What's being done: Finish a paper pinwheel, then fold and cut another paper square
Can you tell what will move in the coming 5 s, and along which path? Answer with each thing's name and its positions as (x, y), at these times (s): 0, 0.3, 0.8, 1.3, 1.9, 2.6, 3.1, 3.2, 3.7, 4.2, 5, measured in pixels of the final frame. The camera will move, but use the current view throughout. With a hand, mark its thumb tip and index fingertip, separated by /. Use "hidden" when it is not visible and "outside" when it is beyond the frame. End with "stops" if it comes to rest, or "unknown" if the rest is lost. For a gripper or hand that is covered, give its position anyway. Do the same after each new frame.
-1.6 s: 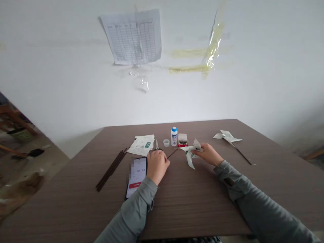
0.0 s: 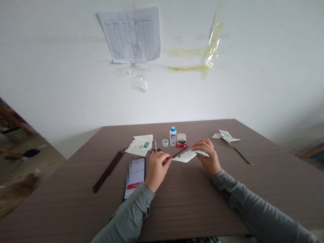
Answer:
white paper pinwheel head: (191, 155) (192, 154) (192, 154) (191, 153) (189, 153) (186, 160) (184, 162) stops
thin brown stick: (176, 155) (177, 156) (177, 156) (177, 156) (175, 155) (174, 164) (172, 165) stops
left hand: (168, 158)/(172, 159) (169, 159)/(173, 159) (170, 159)/(174, 160) (170, 158)/(174, 159) (167, 157)/(171, 158) (167, 164)/(170, 165) (166, 167)/(168, 168) (166, 167)/(168, 169) (168, 167)/(167, 169) (167, 169)/(166, 166) (168, 169)/(166, 165)
right hand: (192, 150)/(189, 151) (192, 149)/(190, 151) (193, 149)/(189, 149) (192, 149)/(189, 150) (188, 150)/(189, 153) (185, 160)/(188, 160) (184, 163)/(187, 164) (183, 163)/(188, 163) (184, 163)/(187, 163) (185, 164)/(185, 164) (185, 162)/(184, 160)

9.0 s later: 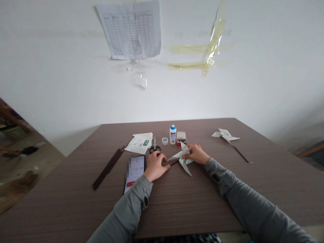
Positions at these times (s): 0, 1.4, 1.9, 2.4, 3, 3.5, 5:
white paper pinwheel head: (181, 157) (182, 156) (182, 156) (181, 156) (181, 155) (182, 154) (188, 146)
right hand: (181, 157)/(182, 158) (181, 157)/(181, 155) (182, 158)/(182, 158) (179, 157)/(181, 155) (181, 157)/(182, 155) (180, 155)/(183, 155) (185, 145)/(188, 147)

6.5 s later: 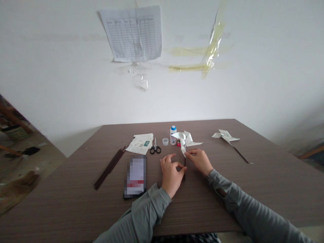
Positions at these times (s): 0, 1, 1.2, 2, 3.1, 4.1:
white paper pinwheel head: (185, 140) (181, 136) (183, 135) (198, 133) (200, 136) (216, 136)
thin brown stick: (185, 161) (184, 158) (185, 158) (202, 153) (208, 154) (227, 150)
left hand: (183, 169)/(184, 171) (182, 170)/(185, 172) (182, 171)/(185, 172) (178, 172)/(179, 170) (178, 174)/(181, 169) (177, 175)/(180, 168)

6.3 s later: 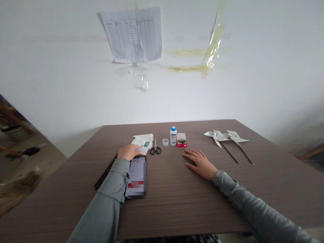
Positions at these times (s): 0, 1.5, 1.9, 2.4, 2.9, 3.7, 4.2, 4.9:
paper square with green print: (141, 144) (146, 145) (160, 157) (168, 160) (177, 165) stops
left hand: (141, 152)/(140, 149) (144, 150)/(145, 151) (160, 163)/(161, 167) (170, 168)/(170, 168) (172, 172)/(176, 166) (168, 170)/(170, 163) (171, 172)/(173, 162) (172, 173)/(176, 163)
right hand: (184, 164)/(180, 156) (184, 164)/(180, 156) (184, 164)/(180, 156) (185, 163)/(181, 156) (180, 169)/(174, 159) (185, 166)/(179, 156) (179, 166)/(174, 159) (184, 168)/(177, 159)

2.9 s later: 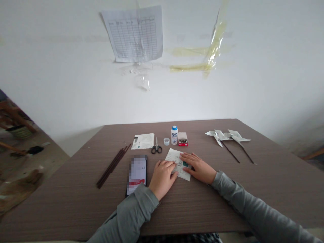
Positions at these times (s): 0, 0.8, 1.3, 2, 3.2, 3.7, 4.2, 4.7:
left hand: (173, 172)/(178, 166) (169, 170)/(172, 162) (173, 171)/(175, 162) (174, 172)/(177, 162) (170, 170)/(173, 163) (170, 167)/(173, 166) (168, 164)/(171, 165) (169, 167)/(171, 168)
right hand: (181, 168)/(175, 159) (186, 166)/(181, 156) (181, 165)/(176, 158) (186, 168)/(178, 159) (190, 166)/(186, 159) (191, 167)/(186, 160) (188, 166)/(185, 164) (188, 159)/(187, 162)

